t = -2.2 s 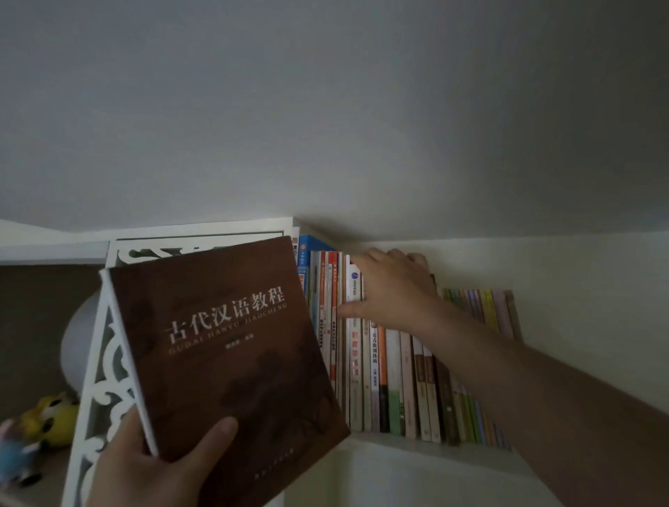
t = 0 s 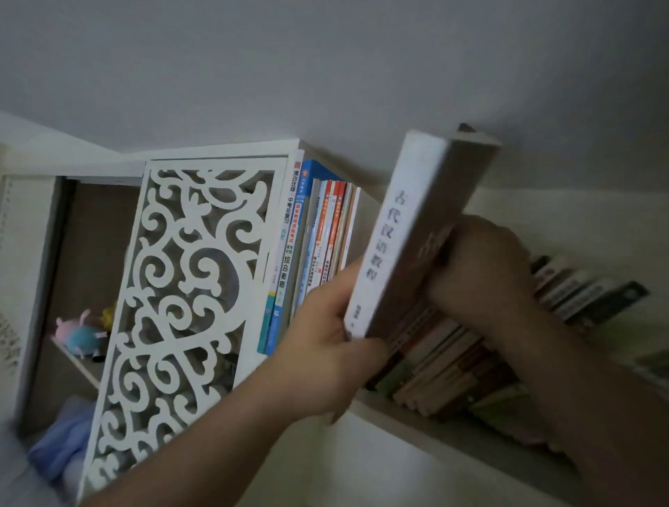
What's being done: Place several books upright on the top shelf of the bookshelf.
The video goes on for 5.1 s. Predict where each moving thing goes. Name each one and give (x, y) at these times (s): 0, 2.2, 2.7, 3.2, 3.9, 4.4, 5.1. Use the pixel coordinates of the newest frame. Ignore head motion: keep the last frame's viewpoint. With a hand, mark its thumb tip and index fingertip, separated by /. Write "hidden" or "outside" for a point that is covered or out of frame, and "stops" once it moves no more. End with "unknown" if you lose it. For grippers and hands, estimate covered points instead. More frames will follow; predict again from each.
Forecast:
brown textbook with white spine: (408, 246) (357, 270) stops
bunch of medium paperback books: (444, 361) hidden hidden hidden (410, 294) (404, 309) (406, 315)
bunch of thin colorful books: (533, 418) (533, 418) (533, 418) (530, 377) (528, 339) (519, 342) (527, 349)

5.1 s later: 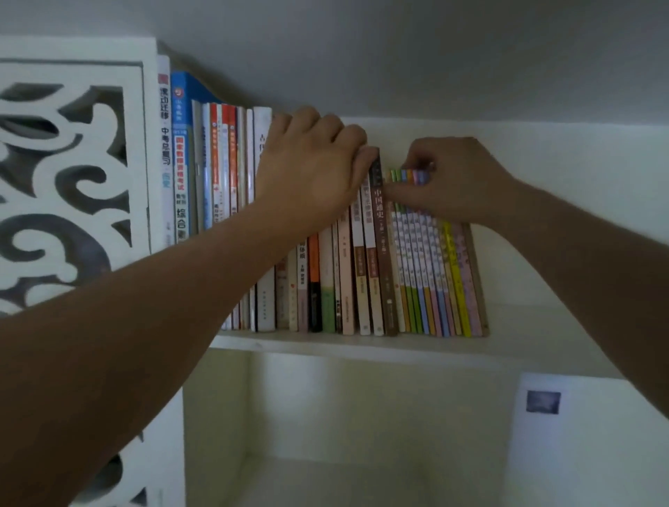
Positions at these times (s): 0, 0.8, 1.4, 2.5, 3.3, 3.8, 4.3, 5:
bunch of medium paperback books: (332, 251) (322, 229) (323, 230) hidden hidden hidden hidden hidden
bunch of thin colorful books: (434, 256) (429, 247) (429, 234) hidden hidden hidden hidden hidden
left hand: (368, 143)/(346, 137) (377, 264)/(370, 200) (375, 307)/(362, 239) outside outside outside outside outside
right hand: (382, 183)/(400, 177) (390, 231)/(395, 182) (423, 298)/(487, 250) outside outside outside outside outside

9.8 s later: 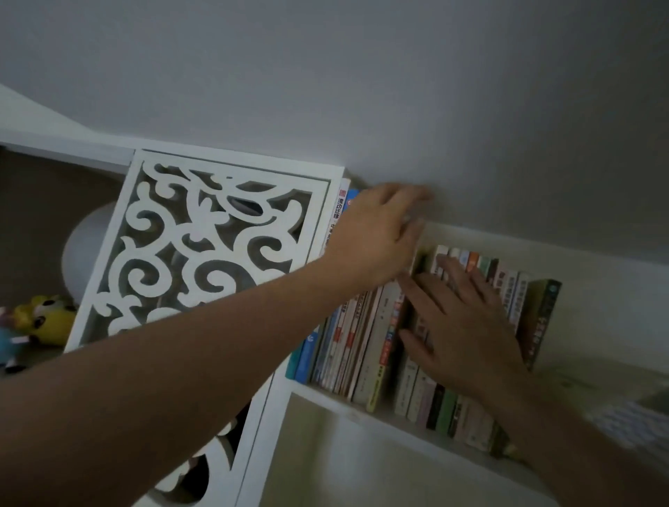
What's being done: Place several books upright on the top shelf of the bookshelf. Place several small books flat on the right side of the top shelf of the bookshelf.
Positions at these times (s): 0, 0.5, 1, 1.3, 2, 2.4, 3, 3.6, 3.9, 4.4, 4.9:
yellow study guide book: (390, 335) (395, 331) (576, 403) (576, 403) (576, 403) (576, 403) hidden hidden hidden hidden hidden
bunch of medium paperback books: (465, 345) (479, 350) (479, 350) (479, 350) (479, 350) (479, 350) hidden hidden hidden hidden hidden
bunch of thin colorful books: (617, 423) (617, 423) (617, 423) (610, 458) (510, 369) (526, 384) (510, 375) stops
left hand: (416, 216)/(422, 193) (425, 234)/(423, 224) (590, 241)/(568, 202) outside (579, 340)/(538, 291) (617, 352)/(552, 303) outside unknown
right hand: (404, 330)/(407, 274) (601, 400)/(573, 351) outside outside (545, 408)/(558, 321) (547, 400)/(561, 337) outside unknown

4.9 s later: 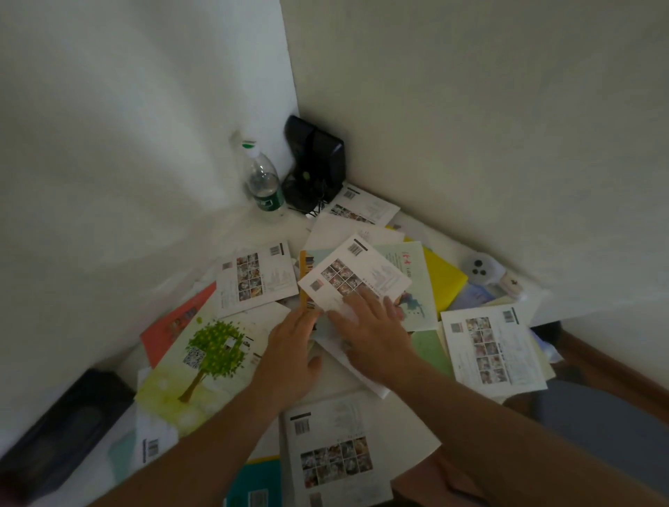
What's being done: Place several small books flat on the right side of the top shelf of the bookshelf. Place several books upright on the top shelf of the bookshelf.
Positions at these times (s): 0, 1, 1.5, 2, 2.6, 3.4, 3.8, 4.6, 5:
small picture book with carp cover: (353, 280) (267, 331) (159, 392) outside hidden hidden hidden hidden hidden
left hand: (319, 354)/(319, 309) (235, 370)/(233, 346) (139, 435)/(136, 415) outside unknown
right hand: (348, 349)/(335, 312) (297, 301)/(288, 292) (182, 395)/(186, 355) unknown

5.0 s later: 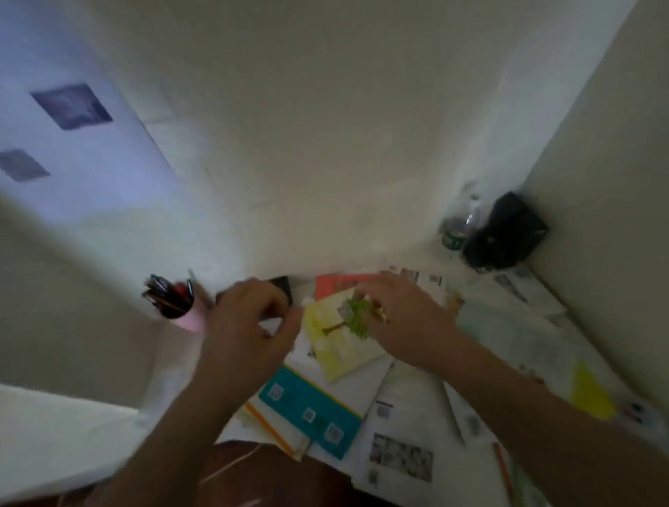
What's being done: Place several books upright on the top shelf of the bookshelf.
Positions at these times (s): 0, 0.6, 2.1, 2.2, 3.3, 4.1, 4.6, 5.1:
Reader magazine with green tree on back: (350, 326) (360, 318) (90, 437) outside hidden hidden hidden hidden
left hand: (293, 305)/(277, 323) (359, 371)/(350, 342) (133, 460)/(145, 431) outside/(83, 446) unknown
right hand: (370, 303)/(355, 293) (385, 351)/(378, 337) (215, 417)/(199, 377) (144, 443)/(122, 399) unknown

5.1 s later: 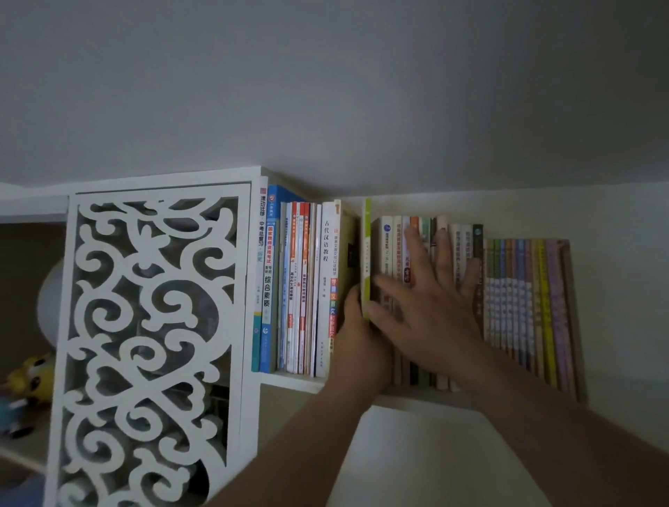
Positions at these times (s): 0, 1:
Reader magazine with green tree on back: (367, 277) (347, 283)
left hand: (395, 302)/(373, 273) (341, 342)/(337, 335)
right hand: (368, 300)/(373, 279) (532, 309)/(578, 263)

